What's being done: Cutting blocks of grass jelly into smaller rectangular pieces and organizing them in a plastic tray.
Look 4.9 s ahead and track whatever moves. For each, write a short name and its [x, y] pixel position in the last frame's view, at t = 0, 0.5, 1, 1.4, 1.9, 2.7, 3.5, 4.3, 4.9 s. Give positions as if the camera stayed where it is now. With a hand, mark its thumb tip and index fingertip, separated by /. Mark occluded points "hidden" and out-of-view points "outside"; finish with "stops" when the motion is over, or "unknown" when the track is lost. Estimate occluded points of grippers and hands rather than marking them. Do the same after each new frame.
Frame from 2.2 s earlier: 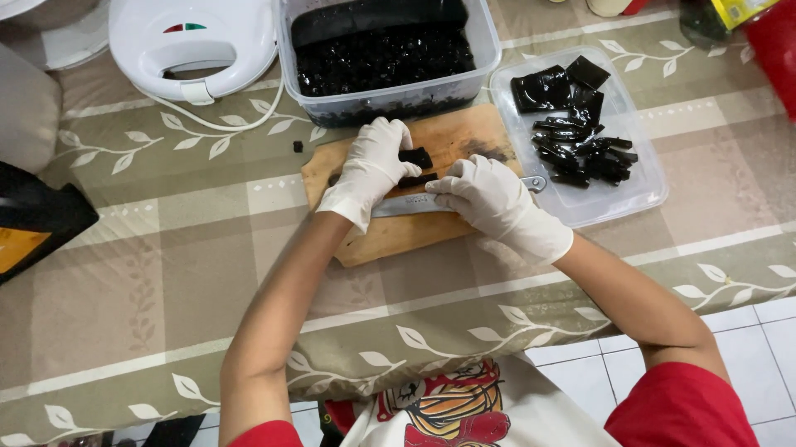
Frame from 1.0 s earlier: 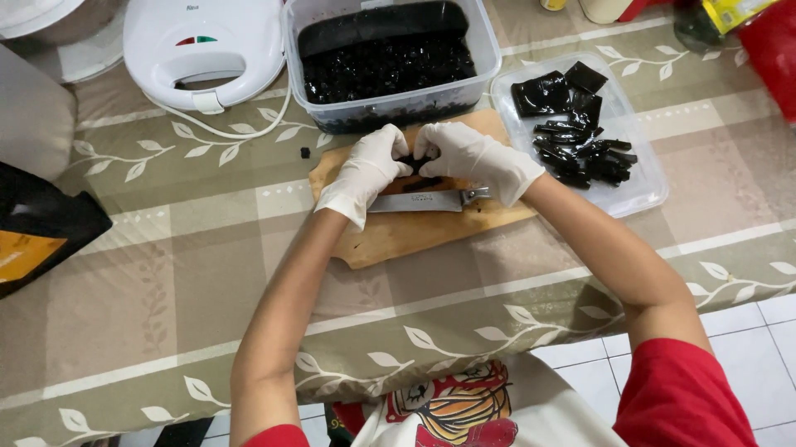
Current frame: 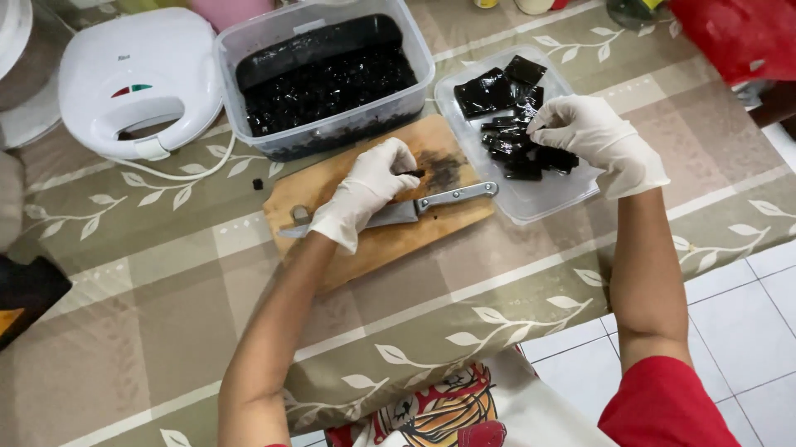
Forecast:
black grass jelly strip: [413, 173] [526, 145] [512, 132] hidden hidden hidden hidden hidden hidden
black grass jelly strip: [525, 132] [546, 140] [545, 127] hidden hidden hidden hidden hidden hidden
black grass jelly strip: hidden [374, 185] [374, 185] [374, 185] [373, 189] [373, 191] [542, 133] [546, 128] hidden
black grass jelly strip: [376, 200] [376, 200] [376, 200] [376, 200] [375, 200] [375, 200] [425, 173] [517, 138] hidden
left hand: [419, 187]/[414, 170] [526, 152]/[527, 136] [504, 140]/[505, 123] [384, 169]/[375, 156] [374, 206]/[365, 192] [374, 201]/[364, 189] [423, 175]/[414, 169] [523, 144]/[513, 130] [517, 72]/[495, 66]
right hand: [536, 142]/[534, 130] [557, 142]/[552, 131] [557, 134]/[557, 122] [452, 167]/[447, 151] [377, 198]/[372, 178] [380, 193]/[374, 173] [550, 153]/[542, 134] [544, 136]/[549, 121] [533, 82]/[545, 62]

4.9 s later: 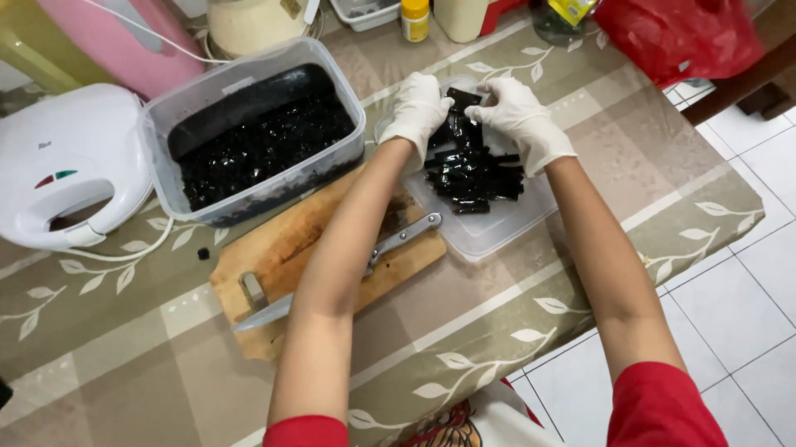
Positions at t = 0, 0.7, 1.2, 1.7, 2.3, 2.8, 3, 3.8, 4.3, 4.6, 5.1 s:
steel kitchen knife: [342, 272] [342, 272] [342, 272] [342, 272] [342, 272] [342, 272] [342, 272] [346, 219] [362, 200] [366, 204] [353, 209]
square block of black grass jelly: [463, 99] [466, 100] [465, 98] [355, 204] [314, 242] [316, 244] [309, 250] [296, 262] [313, 247] stops
left hand: [454, 100]/[433, 97] [458, 104]/[444, 88] [461, 96]/[455, 86] [348, 206]/[335, 191] [309, 261]/[295, 253] [317, 272]/[298, 264] [309, 268]/[294, 264] [301, 268]/[285, 280] [316, 258]/[316, 256] [317, 256]/[315, 255] [364, 281]/[335, 244]
right hand: [469, 112]/[478, 89] [469, 117]/[476, 100] [463, 111]/[475, 101] [368, 210]/[362, 189] [333, 244]/[337, 236] [342, 255]/[340, 243] [349, 266]/[342, 243] [374, 221]/[371, 209] [375, 192]/[372, 192] [383, 193]/[376, 198] [362, 203]/[360, 204]

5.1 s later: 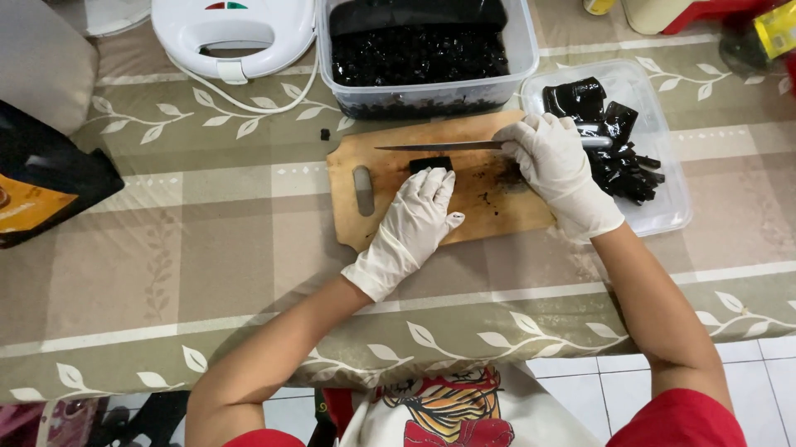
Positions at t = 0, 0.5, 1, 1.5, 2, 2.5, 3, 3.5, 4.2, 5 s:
steel kitchen knife: [491, 145] [490, 153] [488, 153] [477, 153] [494, 149] [491, 156] [487, 159] [476, 161] [495, 162] [479, 170]
right hand: [502, 144]/[500, 143] [499, 150]/[501, 145] [498, 149]/[500, 147] [486, 153]/[489, 152] [501, 148]/[506, 147] [498, 155]/[503, 153] [497, 156]/[501, 156] [490, 158]/[495, 161] [507, 160]/[518, 164] [491, 167]/[496, 171]

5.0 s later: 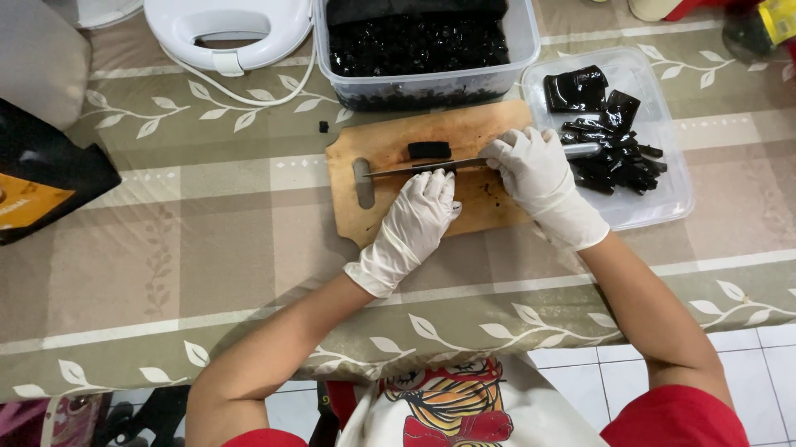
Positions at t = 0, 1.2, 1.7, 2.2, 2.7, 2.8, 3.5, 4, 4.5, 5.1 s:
steel kitchen knife: [479, 161] [472, 197] [467, 193] stops
black grass jelly strip: [429, 147] [429, 147] [436, 146] [431, 149] [418, 130] [419, 132] [421, 136] [490, 146] [582, 129] [576, 129]
black grass jelly strip: [429, 154] [429, 154] [429, 154] [429, 154] [429, 154] [430, 152] [435, 146] [604, 131] [642, 142] [649, 150]
left hand: [461, 204]/[453, 173] [425, 155]/[421, 132] [436, 164]/[431, 142] [431, 159]/[425, 146] [421, 144]/[413, 132] [422, 147]/[415, 134] [422, 151]/[416, 138] [492, 157]/[488, 140] [586, 132]/[581, 120] [569, 123]/[568, 120]
right hand: [491, 159]/[496, 163] [482, 197]/[486, 193] [465, 197]/[469, 183] [468, 193]/[467, 181] [444, 168]/[445, 143] [437, 169]/[440, 144] [435, 160]/[437, 145] [606, 147]/[610, 129] [639, 153]/[641, 135] [662, 155]/[655, 144]

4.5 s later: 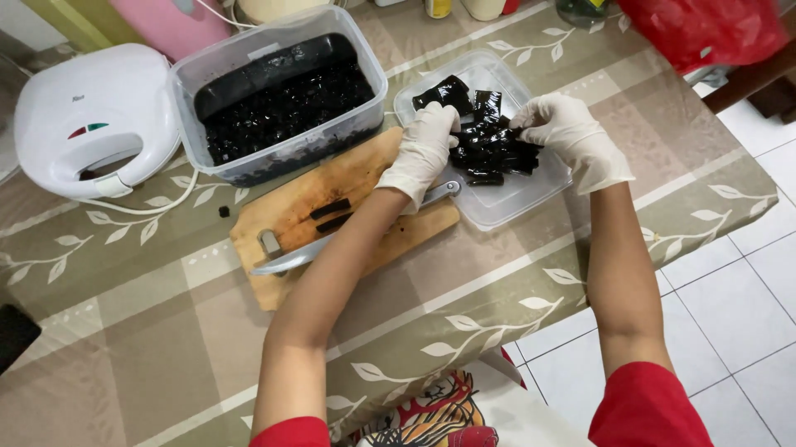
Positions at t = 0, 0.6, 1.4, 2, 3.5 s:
black grass jelly strip: [330, 209] [330, 209] [330, 209] [328, 207] [522, 139]
black grass jelly strip: [333, 223] [333, 223] [333, 223] [334, 227] [474, 148]
left hand: [463, 137]/[455, 129] [451, 132]/[450, 130] [333, 233]/[324, 220] [335, 240]/[316, 221] [467, 155]/[469, 147]
right hand: [516, 141]/[512, 125] [535, 137]/[525, 129] [354, 208]/[342, 188] [338, 226]/[330, 210] [532, 147]/[524, 139]

